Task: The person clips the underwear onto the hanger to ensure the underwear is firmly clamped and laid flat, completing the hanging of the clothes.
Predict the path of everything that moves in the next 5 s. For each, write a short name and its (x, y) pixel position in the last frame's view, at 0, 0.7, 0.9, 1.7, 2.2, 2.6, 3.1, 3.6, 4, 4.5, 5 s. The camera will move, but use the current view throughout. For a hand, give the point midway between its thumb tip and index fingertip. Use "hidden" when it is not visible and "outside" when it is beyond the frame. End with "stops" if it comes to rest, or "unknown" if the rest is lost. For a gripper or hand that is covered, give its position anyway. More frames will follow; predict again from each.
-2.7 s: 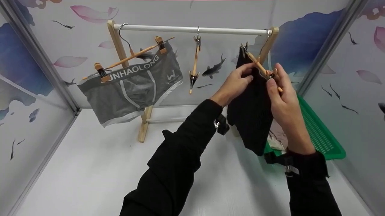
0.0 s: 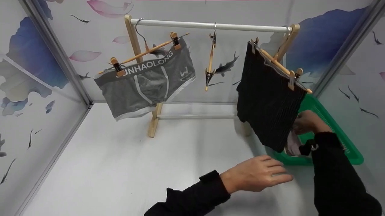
pink underwear with cream waistband: (293, 143) (311, 136) (306, 149) (229, 171) (223, 169) (220, 166) (211, 165) (205, 164) (201, 167) (203, 162) (200, 152)
left hand: (287, 178) (271, 160) (260, 157) (215, 144) (216, 149) (212, 146) (203, 140) (191, 137) (193, 141) (205, 177) (200, 169)
right hand: (290, 125) (328, 119) (324, 131) (241, 151) (231, 147) (230, 143) (221, 140) (214, 146) (213, 171) (215, 179) (217, 163)

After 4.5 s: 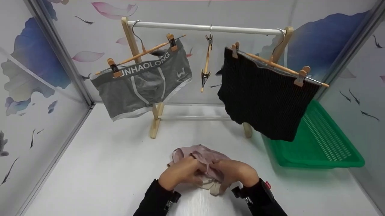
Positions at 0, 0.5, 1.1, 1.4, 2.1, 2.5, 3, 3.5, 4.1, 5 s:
pink underwear with cream waistband: (203, 163) (200, 154) (194, 147) (194, 145) (194, 145) (195, 145) (199, 150) (203, 153) (198, 173) (201, 177)
left hand: (205, 179) (200, 171) (195, 165) (195, 167) (198, 164) (194, 145) (175, 132) (167, 133) (176, 143) (180, 163)
right hand: (215, 181) (217, 165) (217, 171) (215, 169) (213, 166) (216, 150) (236, 131) (248, 129) (224, 139) (220, 145)

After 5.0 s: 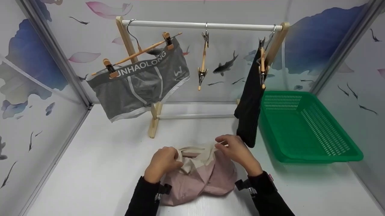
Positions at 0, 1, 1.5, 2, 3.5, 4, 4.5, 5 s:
pink underwear with cream waistband: (201, 175) (202, 173) (198, 170) (193, 150) (170, 158) (169, 158) (168, 158) (185, 153)
left hand: (179, 162) (184, 166) (180, 149) (164, 130) (169, 129) (169, 129) (165, 128) (151, 124)
right hand: (219, 143) (228, 156) (225, 145) (229, 131) (197, 172) (194, 167) (195, 169) (218, 139)

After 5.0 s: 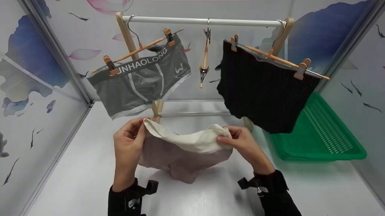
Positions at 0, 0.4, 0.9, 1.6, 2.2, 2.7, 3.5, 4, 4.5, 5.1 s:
pink underwear with cream waistband: (186, 151) (199, 145) (212, 151) (209, 144) (206, 169) (201, 169) (202, 168) (207, 166) (203, 156) (204, 153)
left hand: (152, 122) (153, 121) (160, 126) (163, 135) (168, 141) (168, 141) (172, 142) (193, 169) (188, 156) (194, 164)
right hand: (219, 137) (243, 125) (262, 122) (261, 117) (244, 129) (237, 136) (237, 133) (232, 135) (221, 160) (223, 155)

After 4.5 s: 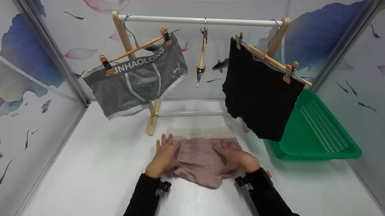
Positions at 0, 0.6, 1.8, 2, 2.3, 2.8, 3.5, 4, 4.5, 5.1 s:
left hand: (186, 156) (191, 163) (187, 159) (188, 159) unknown
right hand: (218, 160) (220, 155) (216, 161) (217, 161) (219, 161) (219, 160) (216, 144) (221, 114) (213, 73) (204, 58)

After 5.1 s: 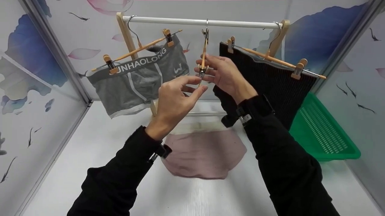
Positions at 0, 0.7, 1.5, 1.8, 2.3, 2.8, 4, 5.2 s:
wooden clip hanger: (204, 55) (206, 51) (215, 74) (219, 93) (225, 109) (224, 111) (217, 114) (200, 133)
left hand: (207, 84) (211, 85) (224, 120) (225, 141) (227, 153) (226, 155) (196, 125) (173, 117)
right hand: (206, 58) (206, 54) (216, 76) (220, 96) (224, 115) (223, 118) (221, 127) (227, 130)

